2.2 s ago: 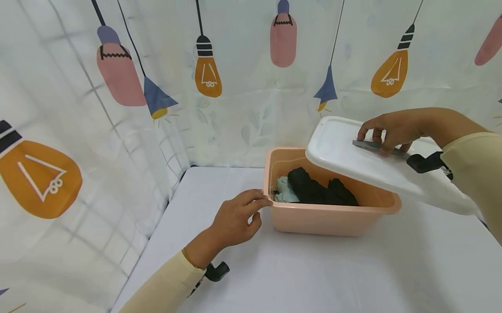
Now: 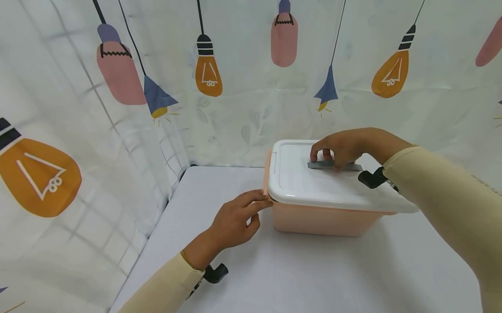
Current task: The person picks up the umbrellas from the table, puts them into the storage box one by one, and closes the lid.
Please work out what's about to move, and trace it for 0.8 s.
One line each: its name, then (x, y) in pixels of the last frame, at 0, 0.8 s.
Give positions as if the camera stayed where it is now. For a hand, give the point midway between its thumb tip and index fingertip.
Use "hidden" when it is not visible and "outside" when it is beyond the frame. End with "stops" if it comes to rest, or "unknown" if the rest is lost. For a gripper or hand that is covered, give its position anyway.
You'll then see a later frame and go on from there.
left hand: (255, 209) (251, 219)

